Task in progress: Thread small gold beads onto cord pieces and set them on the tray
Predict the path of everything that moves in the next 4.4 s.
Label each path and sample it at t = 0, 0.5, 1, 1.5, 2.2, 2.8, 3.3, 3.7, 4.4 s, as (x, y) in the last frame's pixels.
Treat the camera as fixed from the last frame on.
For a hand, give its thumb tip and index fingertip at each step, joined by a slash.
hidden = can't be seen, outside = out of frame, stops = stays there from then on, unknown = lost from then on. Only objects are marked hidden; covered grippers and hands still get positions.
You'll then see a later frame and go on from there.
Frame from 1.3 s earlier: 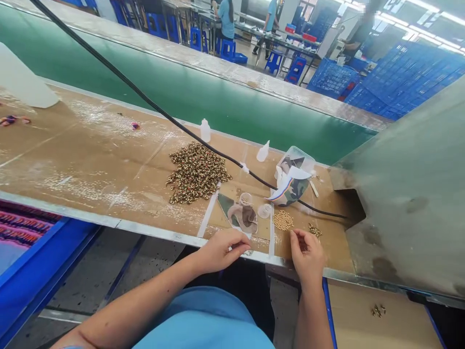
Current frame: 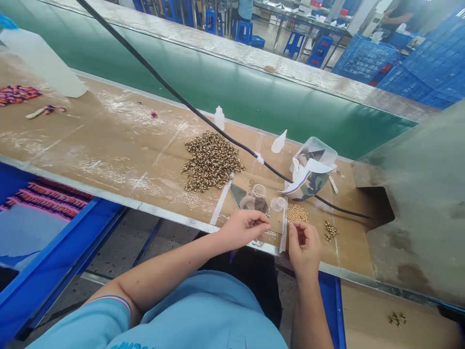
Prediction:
thin dark cord piece: (270, 225) (271, 226) (271, 227) (270, 228) (271, 228) (256, 208) (259, 210) (260, 213) (269, 227)
small gold bead: hidden hidden hidden (304, 230) (306, 229) (263, 218) (269, 221) (291, 235) (271, 229)
left hand: (270, 227)/(269, 229) (273, 230)/(269, 230) (271, 231)/(269, 231) (268, 230)/(269, 232) (270, 230)/(269, 232) (256, 210)/(255, 204) (255, 212)/(255, 206) (255, 214)/(256, 208) (266, 228)/(271, 229)
right hand: (292, 225)/(290, 227) (302, 227)/(299, 229) (303, 230)/(299, 229) (307, 231)/(304, 232) (305, 229)/(306, 233) (263, 222)/(260, 222) (270, 225)/(266, 227) (294, 234)/(290, 236) (272, 230)/(270, 231)

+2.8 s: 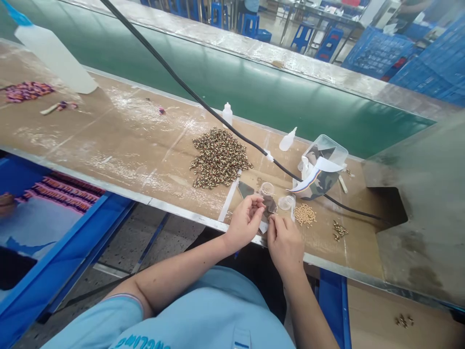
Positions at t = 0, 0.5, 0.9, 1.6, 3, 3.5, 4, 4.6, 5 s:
thin dark cord piece: (264, 206) (267, 208) (268, 211) (277, 225) (271, 221) (277, 224) (277, 227) (275, 219) (275, 219)
small gold bead: (271, 216) (277, 219) (300, 233) (279, 227) (272, 224) (310, 228) (304, 225) (277, 220) (277, 220)
left hand: (264, 208)/(263, 202) (263, 210)/(263, 203) (264, 212)/(265, 206) (275, 226)/(280, 228) (268, 223)/(271, 226) (273, 224)/(274, 227) (275, 226)/(275, 229) (274, 221)/(278, 224) (272, 221)/(277, 225)
right hand: (271, 220)/(267, 220) (278, 223)/(274, 225) (303, 233)/(298, 235) (281, 228)/(278, 229) (272, 235)/(268, 224) (314, 229)/(312, 231) (305, 226)/(303, 229) (280, 223)/(277, 224) (279, 223)/(277, 223)

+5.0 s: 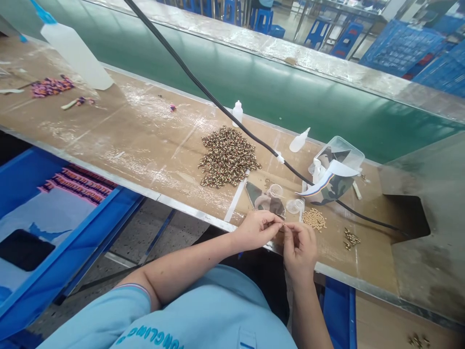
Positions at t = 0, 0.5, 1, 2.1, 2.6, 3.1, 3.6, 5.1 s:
thin dark cord piece: (283, 223) (283, 223) (282, 223) (282, 223) (284, 222) (282, 223) (261, 208) (277, 216)
small gold bead: (285, 224) (285, 224) (284, 224) (284, 224) (286, 224) (284, 224) (289, 226) (304, 209)
left hand: (280, 225)/(284, 229) (281, 224)/(285, 229) (280, 225)/(286, 228) (279, 224)/(285, 228) (280, 224)/(285, 228) (280, 224)/(284, 226) (257, 211)/(262, 211) (275, 217)/(273, 218)
right hand: (287, 227)/(285, 227) (287, 228)/(284, 228) (288, 228)/(285, 229) (288, 228)/(284, 228) (289, 227)/(286, 227) (287, 228)/(284, 228) (288, 230)/(290, 227) (306, 209)/(304, 209)

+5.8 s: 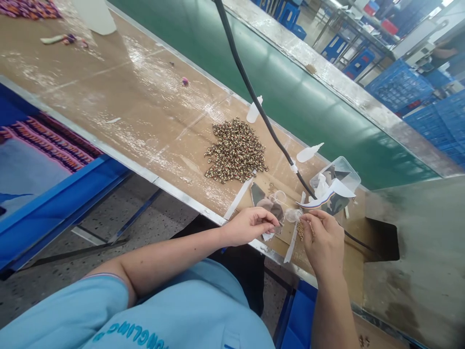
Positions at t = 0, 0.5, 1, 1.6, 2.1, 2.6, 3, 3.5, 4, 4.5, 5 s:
thin dark cord piece: (280, 225) (279, 223) (278, 223) (276, 225) (275, 223) (275, 222) (277, 224) (274, 229) (272, 229) (323, 246) hidden
small gold bead: (301, 217) (300, 219) (280, 224) (277, 226) (276, 224) (275, 223) (278, 225) (275, 230) (273, 230) (322, 248) hidden
left hand: (278, 229)/(278, 227) (280, 228)/(276, 223) (281, 224)/(273, 220) (281, 226)/(272, 222) (281, 223)/(271, 220) (281, 224)/(270, 220) (282, 225)/(272, 221) (281, 229)/(272, 226) (281, 229)/(271, 226) (281, 232)/(274, 227) (282, 232)/(274, 229)
right hand: (304, 219)/(301, 218) (305, 220)/(301, 220) (284, 228)/(280, 228) (282, 228)/(279, 226) (279, 229)/(277, 224) (275, 234)/(278, 222) (282, 233)/(281, 223) (279, 235)/(278, 231) (276, 236)/(276, 231) (325, 250)/(321, 253) (325, 251)/(321, 251)

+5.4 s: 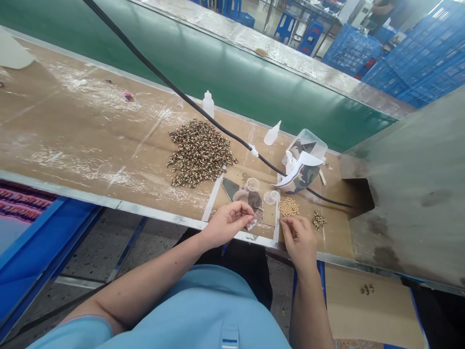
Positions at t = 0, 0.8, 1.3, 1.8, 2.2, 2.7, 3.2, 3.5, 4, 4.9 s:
short cord piece with gold bead: (280, 219) (260, 216) (254, 212) (253, 213) (253, 214) (253, 214) (253, 213) (254, 214) (258, 217) (258, 216)
right hand: (284, 222)/(281, 221) (265, 217)/(263, 218) (257, 216)/(254, 214) (257, 217)/(254, 215) (258, 218)/(254, 216) (257, 218)/(255, 216) (258, 218)/(254, 216) (260, 220)/(253, 218) (265, 221)/(261, 219) (260, 221)/(259, 221)

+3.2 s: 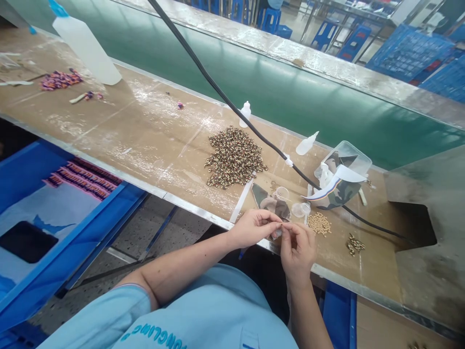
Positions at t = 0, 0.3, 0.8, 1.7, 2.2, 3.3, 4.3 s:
short cord piece with gold bead: (282, 224) (284, 225) (289, 229) (288, 228) (287, 228) (285, 231) (288, 233)
left hand: (288, 227)/(283, 227) (292, 231)/(282, 230) (292, 233)/(280, 230) (287, 229)/(285, 228) (290, 228)/(286, 228) (284, 231)/(284, 238) (285, 232)/(288, 236)
right hand: (287, 229)/(283, 227) (289, 232)/(282, 228) (295, 234)/(290, 231) (290, 233)/(288, 233) (288, 234)/(287, 232) (290, 237)/(287, 234) (290, 237)/(289, 235)

